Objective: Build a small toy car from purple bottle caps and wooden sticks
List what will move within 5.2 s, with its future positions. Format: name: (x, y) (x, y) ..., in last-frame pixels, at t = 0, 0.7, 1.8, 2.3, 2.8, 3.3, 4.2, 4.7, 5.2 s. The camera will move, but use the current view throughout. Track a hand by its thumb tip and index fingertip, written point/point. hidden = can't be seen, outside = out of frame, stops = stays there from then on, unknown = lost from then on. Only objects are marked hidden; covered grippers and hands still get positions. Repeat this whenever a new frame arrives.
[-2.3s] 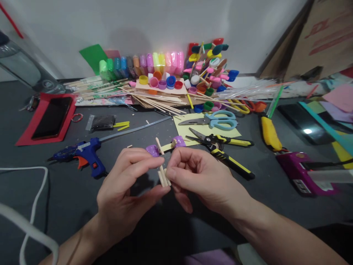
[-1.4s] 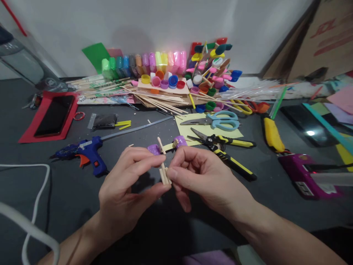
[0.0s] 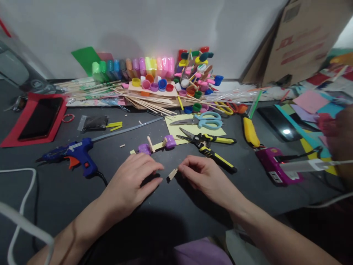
small bundle of short wooden sticks: (173, 174) (172, 177) (172, 175) (171, 173) (171, 172) (169, 171) (172, 164) (158, 161) (167, 169)
left hand: (160, 176)/(164, 171) (170, 180)/(167, 183) (168, 175)/(166, 179) (167, 175)/(166, 176) (167, 174)/(165, 177) (162, 173)/(160, 177) (166, 174)/(165, 177) (165, 165)/(164, 178) (166, 174)/(160, 187)
right hand: (177, 165)/(180, 176) (177, 174)/(177, 177) (176, 174)/(173, 170) (179, 173)/(176, 174) (179, 174)/(175, 175) (178, 168)/(177, 171) (182, 168)/(180, 170) (169, 173)/(163, 174) (166, 159)/(163, 163)

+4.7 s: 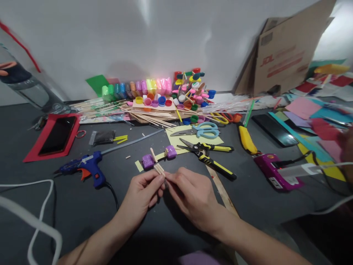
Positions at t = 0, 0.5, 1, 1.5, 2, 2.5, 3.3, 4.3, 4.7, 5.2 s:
small bundle of short wooden sticks: (160, 170) (168, 177) (168, 183) (166, 184) (165, 175) (165, 174) (166, 176) (167, 177) (166, 175) (172, 164)
left hand: (167, 174)/(166, 186) (168, 182)/(163, 195) (163, 187)/(152, 199) (161, 186)/(149, 199) (160, 175)/(154, 191) (161, 170)/(155, 187) (163, 172)/(154, 189) (157, 170)/(157, 187) (157, 172)/(155, 184) (152, 166)/(149, 164)
right hand: (170, 181)/(165, 182) (167, 168)/(165, 172) (173, 190)/(167, 174) (172, 179)/(169, 179) (172, 177)/(165, 171) (171, 175)/(167, 171) (171, 177)/(167, 167) (170, 181)/(166, 175) (172, 173)/(169, 171) (175, 166)/(172, 163)

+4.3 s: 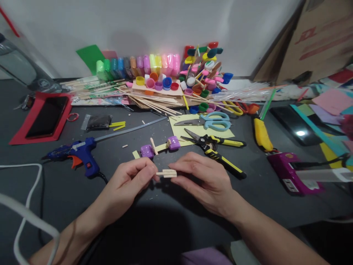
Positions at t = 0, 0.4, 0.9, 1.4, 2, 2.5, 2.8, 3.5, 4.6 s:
small bundle of short wooden sticks: (168, 174) (167, 171) (176, 159) (179, 143) (184, 153) (178, 154) (177, 153) stops
toy car frame with purple bottle-cap wheels: (161, 148) (161, 148) (161, 148) (161, 148) (157, 156) (157, 156) (157, 156) (161, 156) (163, 154)
left hand: (156, 164)/(156, 182) (157, 166)/(153, 180) (151, 158)/(148, 156) (147, 155)/(150, 140) (146, 163)/(150, 147) (149, 160)/(150, 148) (148, 160)/(150, 148) (155, 158)/(153, 141) (167, 153)/(166, 153)
right hand: (172, 178)/(167, 171) (175, 169)/(172, 166) (179, 162)/(175, 157) (184, 142)/(180, 143) (186, 153)/(183, 154) (179, 154)/(176, 153) stops

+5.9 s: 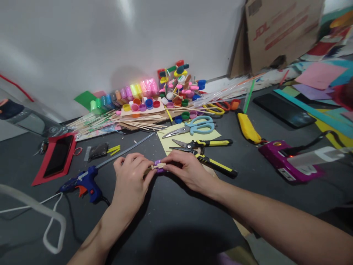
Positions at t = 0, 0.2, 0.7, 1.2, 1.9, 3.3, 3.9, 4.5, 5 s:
small bundle of short wooden sticks: (161, 166) (160, 166) (161, 165) (160, 165) (160, 165) (164, 161) (174, 154) (164, 166) (160, 179)
toy car frame with purple bottle-cap wheels: (150, 169) (150, 169) (150, 169) (150, 169) (150, 169) (150, 166) (144, 171) (148, 167) (145, 188)
left hand: (155, 166)/(155, 167) (155, 166)/(155, 167) (155, 166)/(155, 167) (154, 167)/(154, 168) (155, 167)/(155, 168) (150, 167)/(153, 166) (134, 168)/(135, 176) (153, 167)/(159, 166) (146, 183)/(152, 195)
right hand: (161, 164)/(160, 166) (162, 165)/(160, 166) (162, 165)/(159, 167) (162, 165)/(159, 167) (162, 165)/(159, 166) (167, 160)/(164, 160) (174, 156)/(171, 156) (166, 167)/(164, 165) (165, 178)/(161, 177)

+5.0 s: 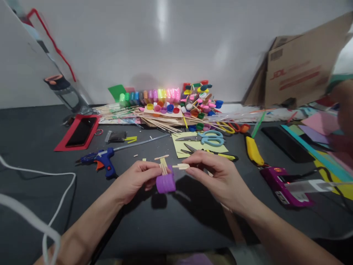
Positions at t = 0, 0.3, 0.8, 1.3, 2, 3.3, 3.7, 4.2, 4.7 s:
small bundle of short wooden sticks: (182, 167) (171, 171) (164, 167) (161, 163) (158, 160) (163, 165) (163, 160) (170, 151) (172, 143)
toy car frame with purple bottle-cap wheels: (164, 173) (162, 179) (163, 176) (164, 172) (163, 172) (159, 191) (151, 196) (156, 204) (159, 161)
left hand: (168, 168)/(167, 181) (166, 171)/(154, 188) (165, 169)/(153, 186) (165, 167)/(153, 183) (155, 161)/(158, 161) (162, 170)/(165, 169) (160, 176)/(165, 175) (164, 192)/(174, 186) (153, 159)/(150, 154)
right hand: (187, 166)/(183, 166) (178, 172)/(174, 172) (171, 170)/(175, 176) (168, 163)/(170, 171) (167, 162)/(168, 169) (166, 164)/(165, 170) (166, 157)/(166, 162) (174, 148)/(171, 152) (176, 140)/(173, 144)

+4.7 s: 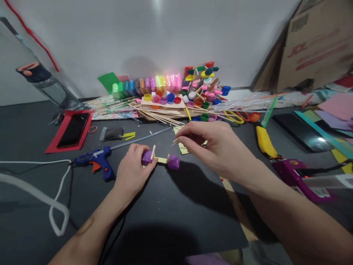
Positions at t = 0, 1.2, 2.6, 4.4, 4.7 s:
small bundle of short wooden sticks: (176, 141) (184, 159) (176, 177) (176, 176) (176, 172)
toy car frame with purple bottle-cap wheels: (162, 160) (163, 161) (171, 170) (175, 178) (173, 174)
left hand: (154, 158)/(150, 152) (173, 165)/(171, 158) (173, 175)/(178, 175) (173, 174)/(181, 169) (170, 170)/(175, 168)
right hand: (181, 137)/(178, 142) (187, 157)/(184, 156) (183, 187)/(179, 194) (183, 184)/(174, 182) (187, 182)/(177, 178)

